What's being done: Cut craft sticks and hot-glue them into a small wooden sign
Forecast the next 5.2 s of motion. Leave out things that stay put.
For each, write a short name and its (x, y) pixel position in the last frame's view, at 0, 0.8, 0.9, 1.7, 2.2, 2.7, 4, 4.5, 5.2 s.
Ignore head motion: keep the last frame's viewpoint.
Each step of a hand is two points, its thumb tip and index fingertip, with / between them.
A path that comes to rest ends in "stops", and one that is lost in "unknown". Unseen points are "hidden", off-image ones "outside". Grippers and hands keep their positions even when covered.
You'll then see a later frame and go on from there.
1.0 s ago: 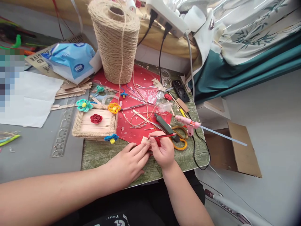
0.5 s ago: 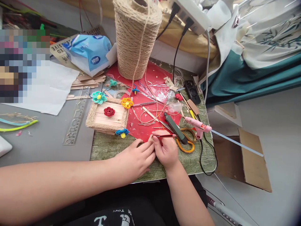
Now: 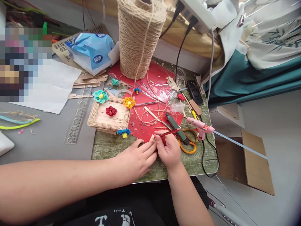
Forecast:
red pencil: (168, 133) (168, 133) (167, 133) (167, 132) (187, 132) (184, 131) (173, 138) (170, 134) (170, 134)
small wooden craft-stick panel: (153, 139) (153, 139) (152, 139) (153, 139) (157, 142) (157, 144) (154, 141) stops
left hand: (152, 168)/(156, 152) (152, 168)/(156, 152) (152, 167)/(156, 153) (152, 167)/(157, 152) (154, 164)/(158, 152) (153, 161)/(156, 141) (152, 162)/(159, 148) stops
right hand: (158, 137)/(156, 134) (158, 137)/(156, 134) (157, 137)/(155, 134) (157, 137)/(154, 134) (174, 133)/(171, 130) (173, 133)/(170, 131) (159, 140)/(157, 138) stops

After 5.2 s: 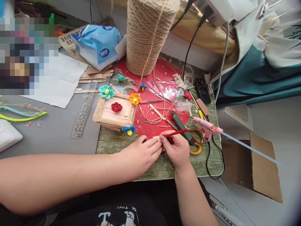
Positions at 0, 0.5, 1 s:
red pencil: (175, 133) (186, 134) (186, 136)
right hand: (162, 136)/(162, 135) (168, 139)/(168, 137) (168, 140)/(168, 139)

